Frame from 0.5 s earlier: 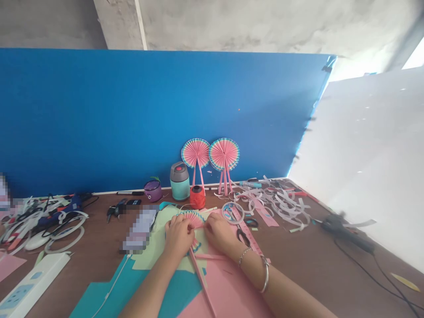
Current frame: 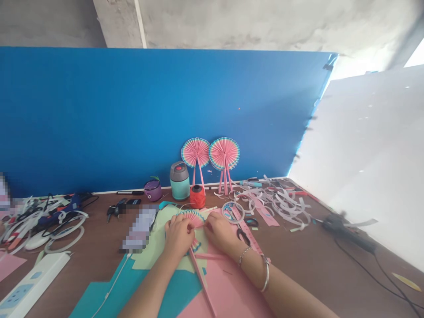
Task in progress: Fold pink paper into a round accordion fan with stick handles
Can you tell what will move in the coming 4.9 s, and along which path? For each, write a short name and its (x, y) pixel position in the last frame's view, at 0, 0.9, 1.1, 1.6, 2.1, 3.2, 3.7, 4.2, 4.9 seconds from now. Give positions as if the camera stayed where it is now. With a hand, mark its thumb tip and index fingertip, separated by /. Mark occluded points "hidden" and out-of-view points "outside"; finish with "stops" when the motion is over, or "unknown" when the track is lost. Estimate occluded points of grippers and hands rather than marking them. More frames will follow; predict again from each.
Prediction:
right hand: (211, 226)/(208, 230) (208, 229)/(204, 232) (209, 226)/(205, 230) (208, 225)/(206, 228) (209, 223)/(205, 226) (210, 220)/(209, 225) (208, 220)/(213, 227) (203, 223)/(206, 229) (202, 225)/(205, 231)

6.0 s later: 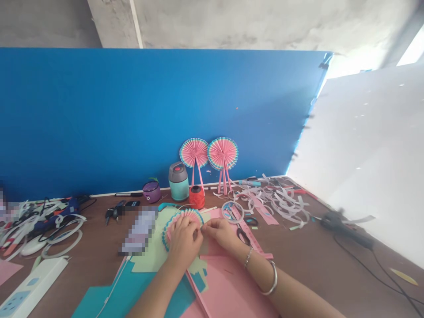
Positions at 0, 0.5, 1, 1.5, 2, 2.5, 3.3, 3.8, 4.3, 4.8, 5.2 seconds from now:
pink pleated paper fan: (185, 223) (189, 222) (187, 223) (182, 229) (182, 229) (193, 222) (196, 225) (198, 217) (204, 199) (197, 216) (205, 222)
left hand: (196, 231)/(198, 236) (195, 229)/(198, 232) (196, 229)/(198, 226) (197, 230)/(201, 231) (197, 231)/(200, 234) (191, 222)/(194, 218) (190, 226)/(195, 226) (190, 217)/(175, 203) (179, 215)/(165, 201) (193, 228)/(191, 207) (194, 239)/(204, 218)
right hand: (202, 229)/(204, 233) (204, 223)/(207, 229) (204, 225)/(205, 229) (208, 232)/(204, 233) (207, 233)/(203, 234) (208, 224)/(209, 228) (209, 220)/(205, 222) (218, 212)/(215, 211) (226, 207)/(223, 204) (215, 221)/(209, 222) (219, 210)/(217, 210)

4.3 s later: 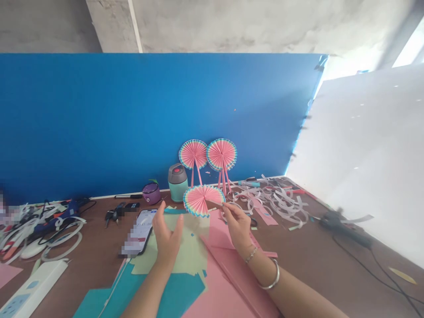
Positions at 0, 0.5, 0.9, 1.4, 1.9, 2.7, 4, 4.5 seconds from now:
pink pleated paper fan: (203, 200) (197, 217) (204, 223) (200, 221) (196, 230) (197, 238) (199, 227) (200, 228)
left hand: (179, 216)/(164, 203) (193, 229)/(190, 208) (194, 240)/(203, 219) (198, 226)/(198, 216) (193, 221)/(195, 218) (195, 224)/(200, 219) (199, 227)/(201, 226) (199, 227)/(203, 228)
right hand: (225, 207)/(222, 205) (214, 221)/(208, 223) (218, 211)/(216, 211) (213, 218)/(212, 220) (208, 234)/(210, 235) (203, 233)/(198, 232) (208, 225)/(204, 230) (205, 226)/(203, 229)

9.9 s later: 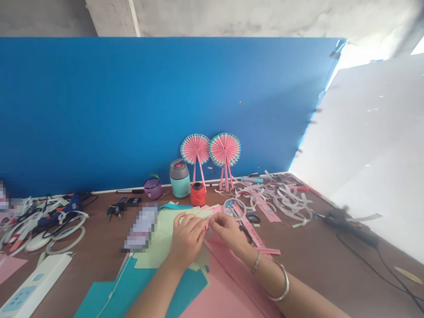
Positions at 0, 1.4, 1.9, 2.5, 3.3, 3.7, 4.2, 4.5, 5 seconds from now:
pink pleated paper fan: (207, 223) (192, 208) (191, 207) (202, 213) (204, 220) (203, 221) (203, 222) (202, 223) (200, 221)
pink paper handle stick: (232, 277) (232, 277) (231, 247) (240, 219) (236, 212) (233, 211) (229, 212) (226, 214) (222, 213)
left hand: (203, 226)/(210, 222) (186, 216)/(187, 211) (185, 215)/(186, 211) (195, 219)/(197, 215) (198, 222)/(202, 219) (198, 223)/(203, 219) (199, 224)/(204, 220) (200, 226)/(205, 222) (197, 219)/(199, 215)
right hand: (210, 222)/(213, 228) (224, 211)/(227, 219) (206, 237)/(212, 241) (216, 219)/(211, 221) (215, 218)/(210, 219) (215, 218)/(210, 219) (215, 218)/(210, 220) (214, 219)/(207, 220) (206, 229)/(202, 217)

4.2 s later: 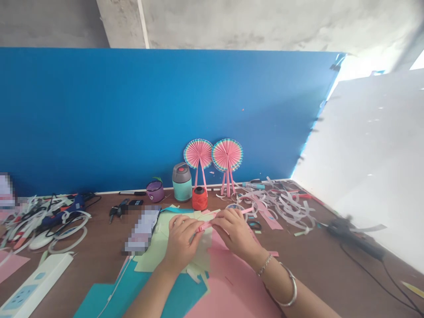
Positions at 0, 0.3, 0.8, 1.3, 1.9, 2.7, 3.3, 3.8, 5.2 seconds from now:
left hand: (200, 228)/(205, 225) (202, 230)/(206, 227) (199, 223)/(201, 219) (198, 222)/(198, 218) (197, 220)/(197, 218) (195, 221)/(195, 217) (197, 226)/(198, 216) (194, 226)/(199, 222) (197, 227)/(200, 221)
right hand: (216, 223)/(212, 225) (215, 224)/(209, 225) (207, 234)/(204, 222) (215, 228)/(206, 223) (212, 227)/(207, 217) (214, 227)/(210, 225) (219, 222)/(216, 210) (220, 223)/(214, 216) (220, 221)/(214, 219)

